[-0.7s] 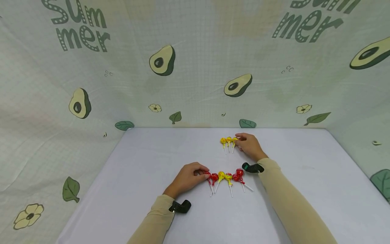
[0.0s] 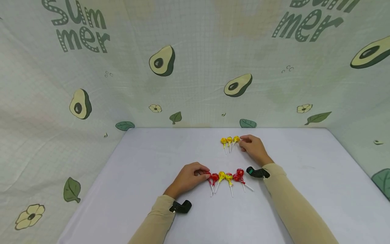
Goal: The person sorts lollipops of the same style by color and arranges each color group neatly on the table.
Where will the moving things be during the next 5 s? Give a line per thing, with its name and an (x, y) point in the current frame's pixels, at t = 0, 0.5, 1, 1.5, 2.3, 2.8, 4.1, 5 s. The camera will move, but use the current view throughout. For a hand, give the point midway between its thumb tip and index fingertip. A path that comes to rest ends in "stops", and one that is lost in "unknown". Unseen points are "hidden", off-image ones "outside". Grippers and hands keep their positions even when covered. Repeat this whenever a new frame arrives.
red lollipop: (210, 179) (210, 179) (210, 179) (210, 179) (210, 179) (208, 177) (204, 171) (208, 169)
left hand: (211, 176) (210, 176) (211, 176) (211, 176) (211, 176) (209, 174) (206, 167) (212, 167)
right hand: (242, 141) (244, 145) (245, 155) (248, 166) (242, 173) stops

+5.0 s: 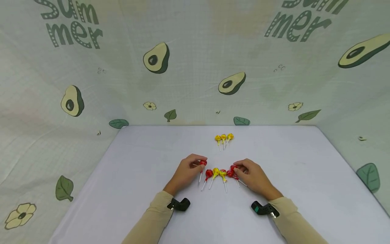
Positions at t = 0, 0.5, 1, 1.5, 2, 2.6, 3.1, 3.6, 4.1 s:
red lollipop: (202, 166) (206, 162) (209, 158) (209, 155) (211, 153) (214, 151) (217, 150) (220, 153) (220, 154)
left hand: (206, 164) (209, 160) (212, 155) (212, 152) (215, 150) (217, 149) (221, 149) (223, 151) (223, 153)

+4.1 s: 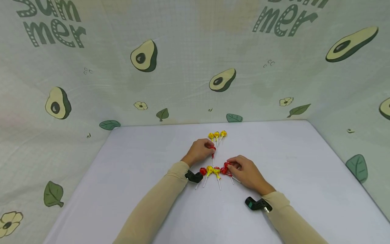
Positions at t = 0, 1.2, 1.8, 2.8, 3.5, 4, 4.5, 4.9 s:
left hand: (216, 150) (208, 156) (205, 168) (206, 172) stops

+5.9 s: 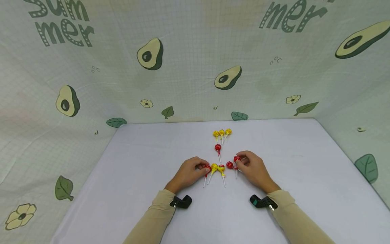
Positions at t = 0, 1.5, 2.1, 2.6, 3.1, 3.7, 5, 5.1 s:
red lollipop: (236, 161) (242, 158) (237, 156) (240, 151) (233, 148) (227, 146) (223, 149) (223, 149)
right hand: (239, 161) (245, 155) (239, 154) (242, 149) (235, 145) (228, 143) (225, 147) (225, 147)

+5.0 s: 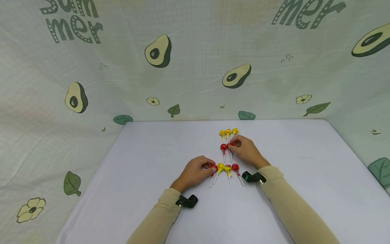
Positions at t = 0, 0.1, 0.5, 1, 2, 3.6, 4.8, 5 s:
right hand: (232, 146) (232, 147) (234, 147) (233, 147) (240, 135) (239, 131) (246, 149) (246, 154)

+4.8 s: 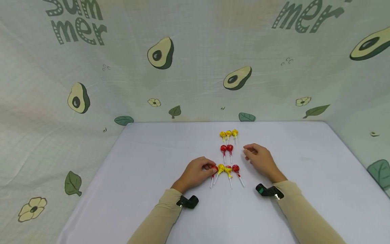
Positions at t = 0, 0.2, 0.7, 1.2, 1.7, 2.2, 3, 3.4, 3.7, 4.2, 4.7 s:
red lollipop: (214, 170) (214, 170) (213, 170) (213, 167) (212, 164) (211, 160) (214, 151) (216, 150) stops
left hand: (218, 170) (218, 170) (217, 168) (216, 165) (215, 161) (214, 156) (217, 148) stops
right hand: (247, 150) (246, 156) (243, 165) (241, 168) (239, 168) (238, 169) stops

